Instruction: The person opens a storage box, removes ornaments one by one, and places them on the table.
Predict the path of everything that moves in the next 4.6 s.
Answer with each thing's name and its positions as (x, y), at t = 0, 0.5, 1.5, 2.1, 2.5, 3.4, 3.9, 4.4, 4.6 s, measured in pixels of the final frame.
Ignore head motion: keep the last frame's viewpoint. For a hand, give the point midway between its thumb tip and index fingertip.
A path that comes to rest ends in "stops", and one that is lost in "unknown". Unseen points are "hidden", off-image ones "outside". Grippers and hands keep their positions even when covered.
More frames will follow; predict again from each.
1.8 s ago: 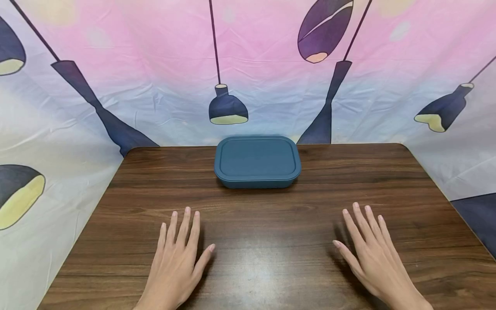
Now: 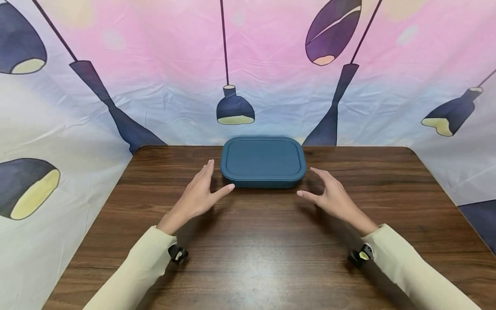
teal box lid: (263, 158) (263, 158) (264, 158) (264, 160) (264, 166) (266, 192) (265, 210) (265, 219) (265, 219)
left hand: (216, 171) (221, 167) (224, 166) (223, 168) (221, 178) (219, 206) (217, 223) (219, 233) (221, 233)
right hand: (299, 180) (292, 170) (291, 167) (294, 170) (295, 178) (303, 204) (303, 224) (302, 230) (300, 229)

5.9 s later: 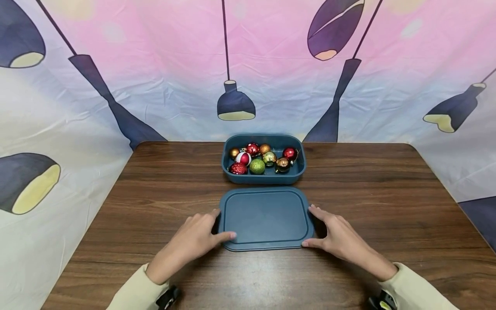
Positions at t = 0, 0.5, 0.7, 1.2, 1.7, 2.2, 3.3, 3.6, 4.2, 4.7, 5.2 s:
shiny copper ornament: (283, 164) (283, 164) (283, 164) (283, 164) (283, 164) (283, 164) (283, 164) (276, 167) (276, 166) (283, 157) (300, 148)
left hand: (221, 222) (215, 187) (214, 177) (217, 162) stops
right hand: (300, 223) (301, 198) (298, 188) (294, 178) (289, 170) (286, 162) (274, 161) (271, 164) (270, 165) (277, 156) (295, 148)

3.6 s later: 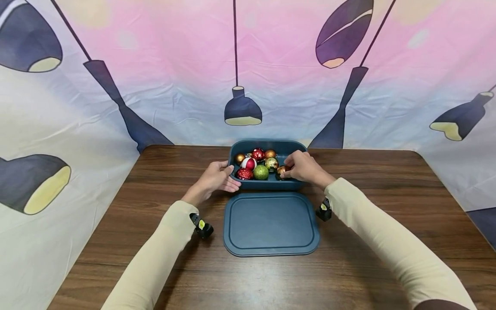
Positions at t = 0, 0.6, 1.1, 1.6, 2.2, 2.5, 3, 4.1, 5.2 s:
shiny copper ornament: (283, 172) (282, 171) (290, 163) (308, 153) (327, 158) (329, 164) (327, 173) (318, 176) (318, 176)
right hand: (277, 169) (276, 170) (283, 161) (301, 153) (322, 157) (324, 162) (323, 172) (324, 164) (290, 155)

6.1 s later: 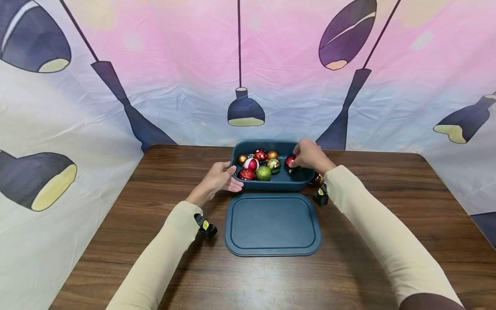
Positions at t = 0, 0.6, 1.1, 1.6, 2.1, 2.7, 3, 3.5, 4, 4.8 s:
shiny plain red ornament: (291, 163) (286, 164) (284, 163) (288, 159) (298, 151) (317, 147) (329, 149) (338, 162) (336, 173) (337, 176)
shiny gold ornament: (274, 165) (274, 165) (274, 165) (274, 165) (284, 163) stops
right hand: (286, 159) (281, 160) (278, 161) (281, 158) (291, 150) (312, 146) (323, 149) (332, 162) (331, 172) (330, 172)

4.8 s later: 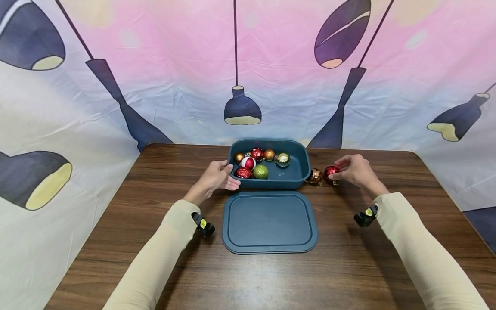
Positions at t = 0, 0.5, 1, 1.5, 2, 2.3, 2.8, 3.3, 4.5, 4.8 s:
right hand: (327, 171) (328, 171) (325, 160) (307, 153) (289, 154) (283, 156) (278, 158) (272, 161) (271, 160) (275, 156)

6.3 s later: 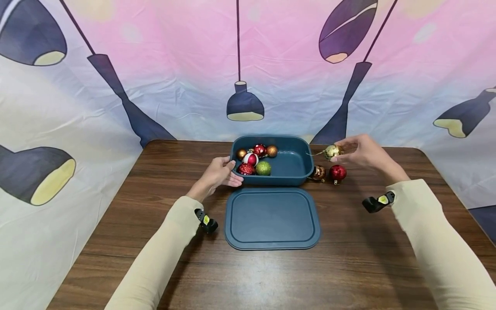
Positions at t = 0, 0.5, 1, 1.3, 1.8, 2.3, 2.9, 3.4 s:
shiny gold ornament: (332, 152) (349, 158) (357, 170) (357, 176) stops
right hand: (327, 152) (344, 159) (352, 170) (353, 176) (353, 179) (352, 180) (355, 179) (359, 178)

